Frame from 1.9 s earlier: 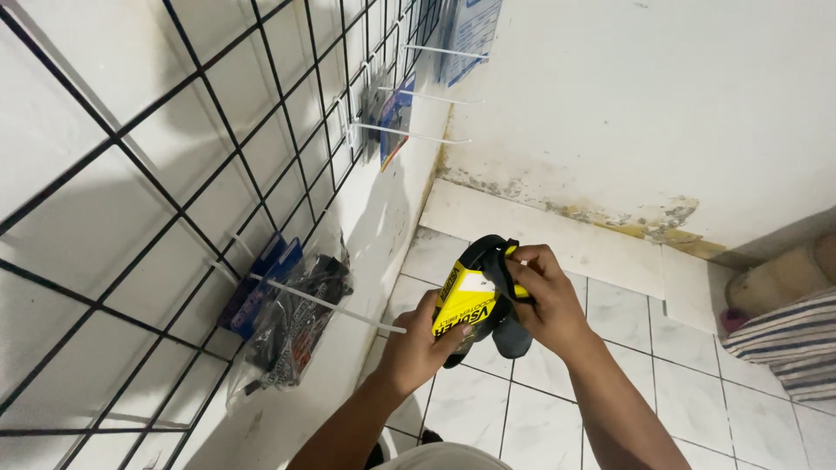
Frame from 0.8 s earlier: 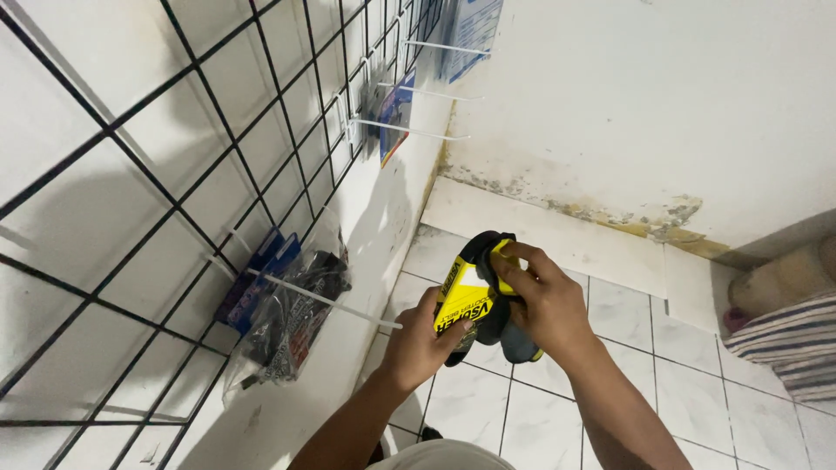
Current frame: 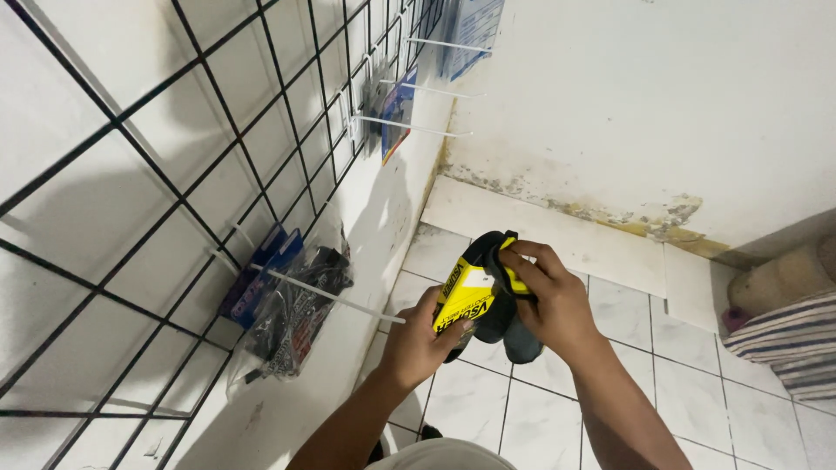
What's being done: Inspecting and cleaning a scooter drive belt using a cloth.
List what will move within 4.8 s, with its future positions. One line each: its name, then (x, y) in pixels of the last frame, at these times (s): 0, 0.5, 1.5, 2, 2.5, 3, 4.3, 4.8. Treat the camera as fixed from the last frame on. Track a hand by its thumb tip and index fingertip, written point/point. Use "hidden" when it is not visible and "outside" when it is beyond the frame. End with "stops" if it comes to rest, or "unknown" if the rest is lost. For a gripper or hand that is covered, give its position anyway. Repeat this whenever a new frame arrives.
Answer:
black drive belt in yellow sleeve: (468, 294) (468, 294) (459, 293) (465, 293) (461, 291) (452, 288) (471, 303) (467, 295)
yellow and dark gray cloth: (512, 307) (511, 305) (502, 305) (511, 310) (505, 312) (490, 309) (501, 319) (495, 304)
left hand: (466, 325)/(450, 292) (466, 327)/(449, 296) (456, 319)/(442, 286) (462, 325)/(444, 292) (459, 321)/(441, 291) (454, 316)/(438, 288) (472, 352)/(480, 306) (472, 333)/(455, 274)
right hand: (526, 296)/(504, 258) (520, 302)/(502, 258) (519, 306)/(506, 254) (537, 300)/(509, 257) (516, 289)/(500, 259) (512, 313)/(490, 268) (518, 298)/(509, 252) (507, 286)/(490, 253)

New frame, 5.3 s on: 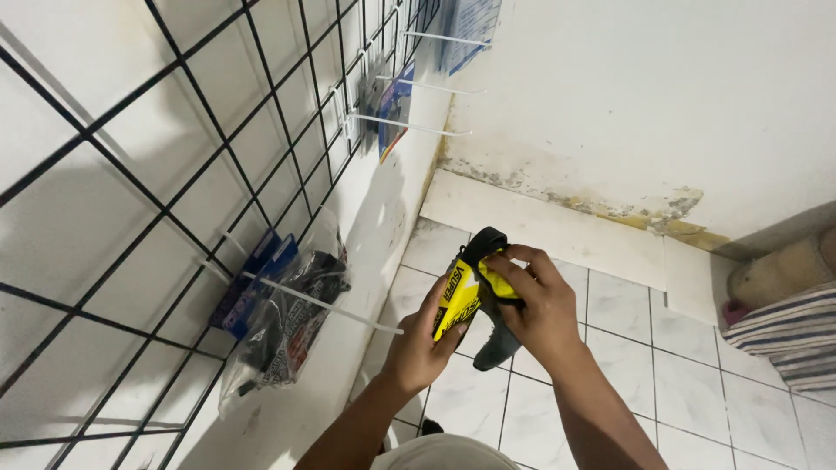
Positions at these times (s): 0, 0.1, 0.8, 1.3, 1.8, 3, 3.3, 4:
black drive belt in yellow sleeve: (458, 295) (461, 296) (472, 304) (467, 299) (471, 305) (465, 307) stops
yellow and dark gray cloth: (496, 305) (500, 308) (507, 311) (505, 301) (511, 327) (501, 318) (498, 315) (503, 326)
left hand: (459, 331)/(446, 273) (460, 331)/(449, 276) (468, 340)/(457, 285) (462, 334)/(452, 277) (469, 342)/(458, 283) (466, 342)/(453, 286) (461, 341)/(453, 285) (463, 348)/(455, 286)
right hand: (503, 295)/(491, 260) (510, 295)/(496, 260) (512, 283)/(512, 275) (501, 285)/(499, 267) (518, 274)/(518, 269) (501, 291)/(498, 272) (507, 290)/(501, 267) (499, 288)/(504, 277)

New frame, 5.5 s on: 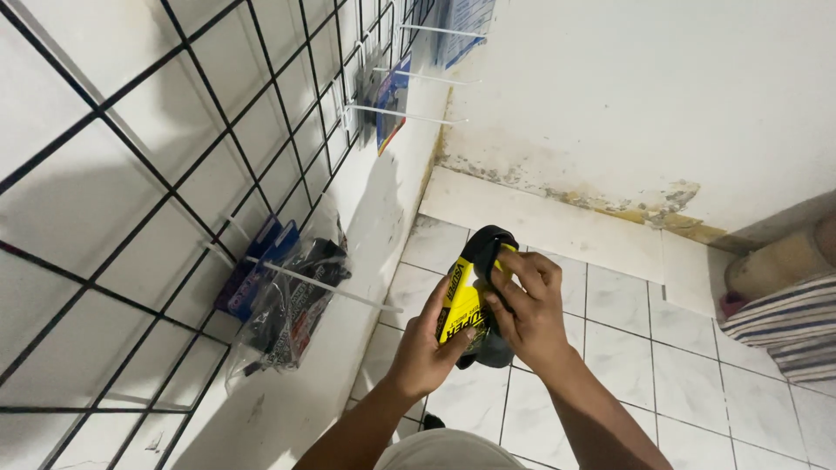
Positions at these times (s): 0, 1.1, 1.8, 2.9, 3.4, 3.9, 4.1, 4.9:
yellow and dark gray cloth: (494, 298) (502, 298) (505, 296) (506, 309) (508, 295) (501, 291) stops
right hand: (486, 295)/(488, 274) (511, 294)/(498, 255) (514, 281)/(511, 245) (501, 289)/(501, 274) (521, 271)/(519, 248) (509, 269)/(514, 245) (504, 270)/(512, 246) (512, 272)/(509, 248)

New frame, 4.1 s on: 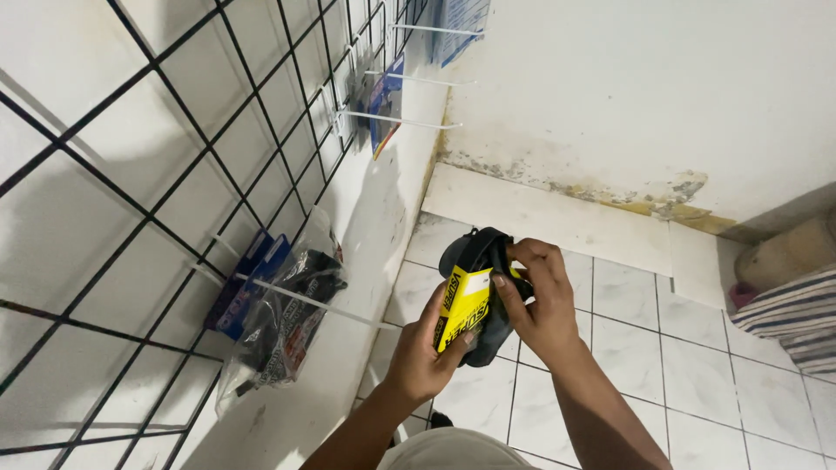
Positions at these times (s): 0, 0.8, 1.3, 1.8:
right hand: (499, 277)/(507, 252) (508, 279)/(504, 254) (510, 272)/(497, 254) (486, 289)/(487, 258)

